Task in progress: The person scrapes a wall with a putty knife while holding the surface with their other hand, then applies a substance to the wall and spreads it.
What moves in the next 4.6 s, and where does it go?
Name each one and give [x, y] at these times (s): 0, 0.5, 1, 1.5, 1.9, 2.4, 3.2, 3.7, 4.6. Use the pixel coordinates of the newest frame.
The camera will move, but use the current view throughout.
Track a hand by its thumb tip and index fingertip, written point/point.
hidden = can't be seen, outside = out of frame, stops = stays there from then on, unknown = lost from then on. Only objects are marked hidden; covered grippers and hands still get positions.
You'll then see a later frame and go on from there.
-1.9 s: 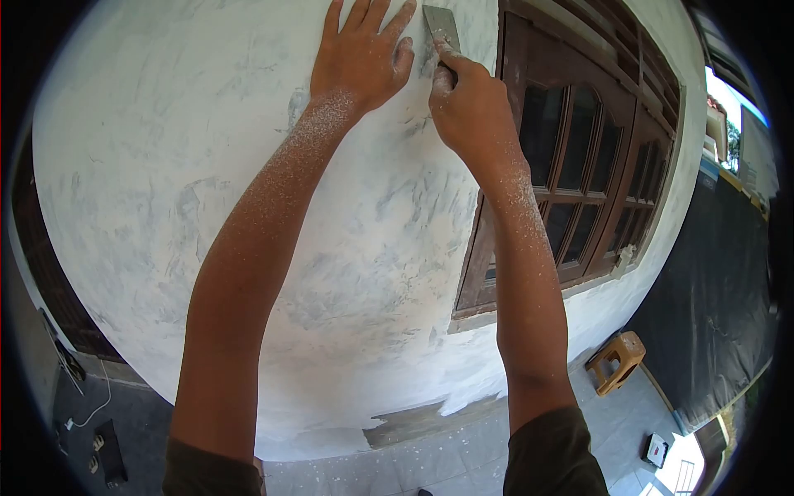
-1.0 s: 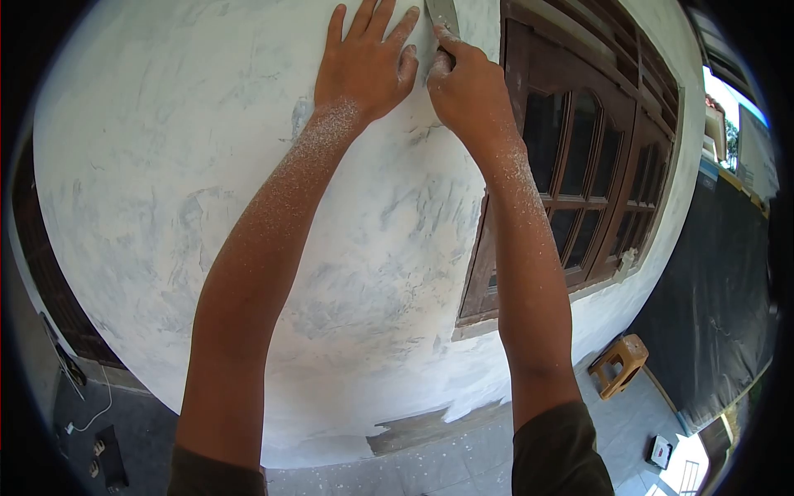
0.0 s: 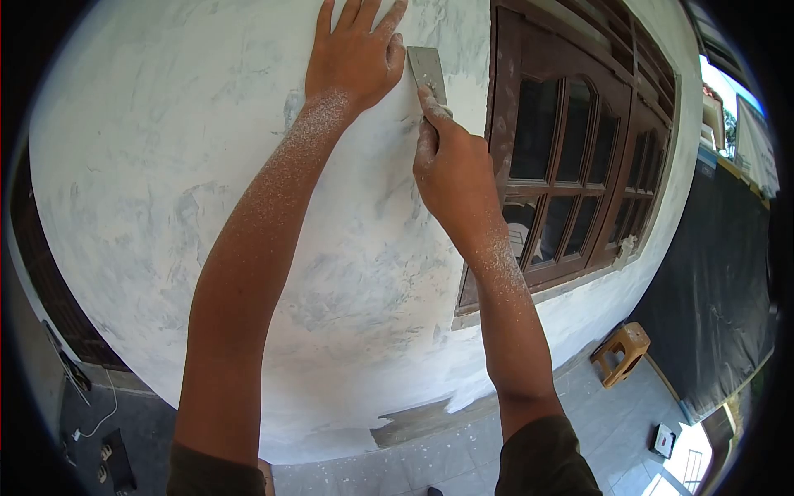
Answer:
metal putty knife with black handle: [432, 99] [425, 128] [428, 96] [430, 104] [435, 90] [435, 49] [441, 3] [444, 59] [443, 90]
right hand: [428, 120]/[427, 94] [418, 157]/[420, 126] [420, 132]/[424, 102] [424, 133]/[425, 103] [433, 112]/[431, 88] [432, 75]/[429, 53] [433, 38]/[436, 15] [440, 79]/[439, 55] [439, 121]/[437, 93]

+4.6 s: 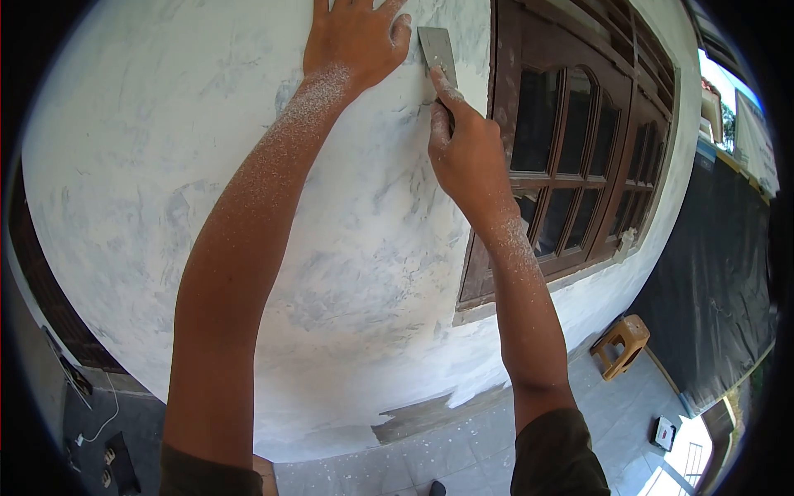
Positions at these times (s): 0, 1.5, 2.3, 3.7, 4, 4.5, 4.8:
metal putty knife with black handle: [443, 79] [447, 18] [445, 12] [437, 47] [435, 16] [431, 19] [428, 22]
right hand: [438, 111]/[436, 82] [441, 49]/[439, 21] [443, 47]/[439, 17] [433, 67]/[430, 32] [429, 43]/[426, 16] [425, 36]/[422, 16] [422, 35]/[421, 14]

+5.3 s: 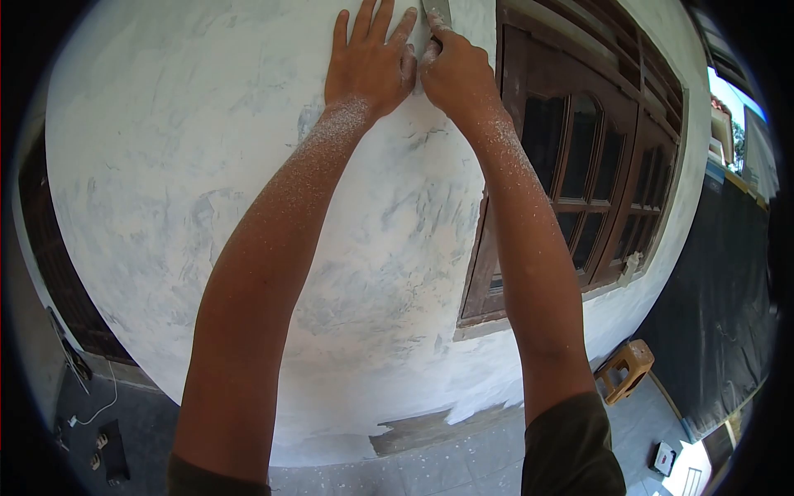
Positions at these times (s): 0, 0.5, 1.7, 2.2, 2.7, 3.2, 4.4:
metal putty knife with black handle: [439, 25] [441, 12] [442, 85] [437, 121] [442, 65] [432, 78] [426, 125]
left hand: [406, 48]/[404, 6] [406, 49]/[403, 6] [407, 47]/[406, 8] [403, 47]/[408, 10] [405, 47]/[410, 11] [414, 87]/[408, 81] [437, 117]/[427, 145]
right hand: [432, 54]/[433, 32] [438, 42]/[437, 19] [438, 107]/[438, 77] [434, 139]/[435, 105] [434, 99]/[440, 70] [426, 103]/[426, 72] [448, 74]/[462, 37]

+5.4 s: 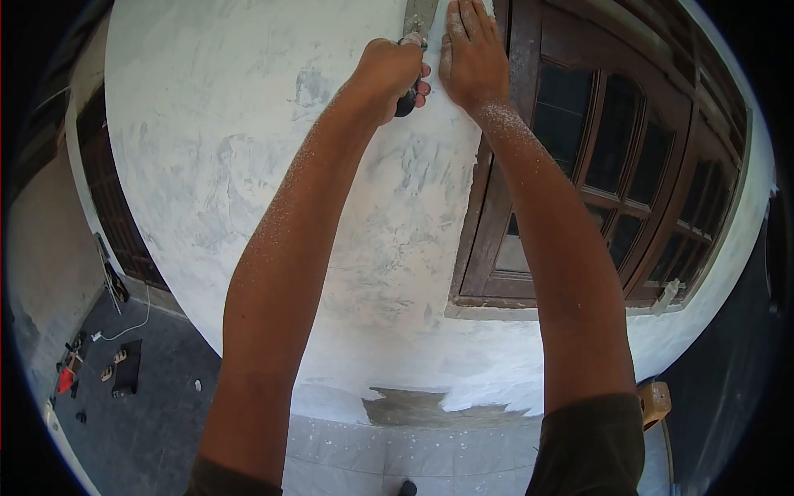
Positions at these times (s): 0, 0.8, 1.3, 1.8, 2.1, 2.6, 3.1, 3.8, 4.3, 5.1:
metal putty knife with black handle: [413, 40] [418, 37] [423, 68] [425, 71] [425, 63] [422, 61] [428, 6] [423, 42] [419, 28] [409, 55]
left hand: [418, 42]/[420, 64] [424, 37]/[427, 59] [426, 56]/[431, 79] [431, 59]/[435, 85] [431, 54]/[431, 79] [430, 51]/[433, 77] [439, 12]/[440, 36] [430, 39]/[433, 64] [426, 30]/[432, 57] [415, 54]/[420, 82]

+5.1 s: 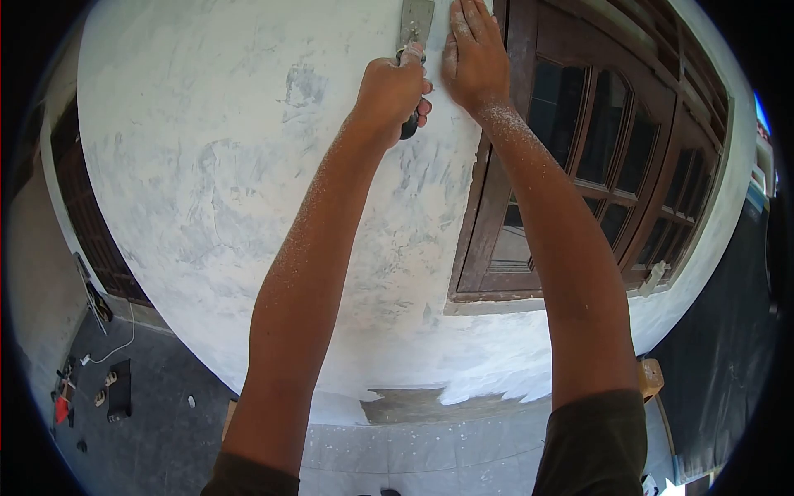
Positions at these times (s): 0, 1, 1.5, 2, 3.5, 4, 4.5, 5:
metal putty knife with black handle: [412, 52] [409, 59] [410, 39] [416, 70] [416, 64] [413, 64] [417, 16] [419, 47]
left hand: [419, 51]/[423, 80] [415, 59]/[420, 87] [418, 38]/[423, 64] [422, 55]/[426, 83] [423, 51]/[427, 79] [421, 50]/[426, 77] [422, 19]/[429, 45] [424, 39]/[430, 67]

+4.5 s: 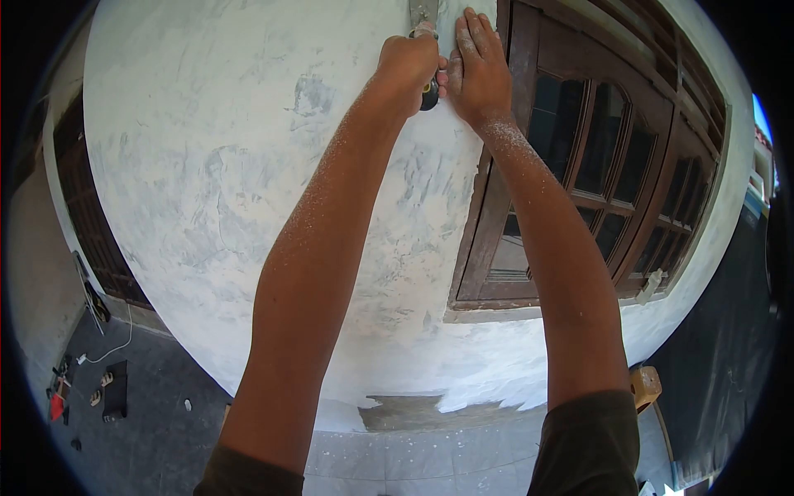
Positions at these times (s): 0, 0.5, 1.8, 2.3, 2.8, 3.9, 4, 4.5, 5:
metal putty knife with black handle: [424, 30] [425, 60] [416, 85] [419, 35] [419, 66] [410, 102] [407, 112] [413, 105] [413, 99]
left hand: [429, 33]/[435, 59] [430, 53]/[435, 80] [424, 79]/[428, 104] [424, 36]/[429, 60] [425, 52]/[430, 79] [418, 92]/[422, 122] [416, 103]/[420, 133] [418, 102]/[422, 135] [419, 93]/[424, 125]

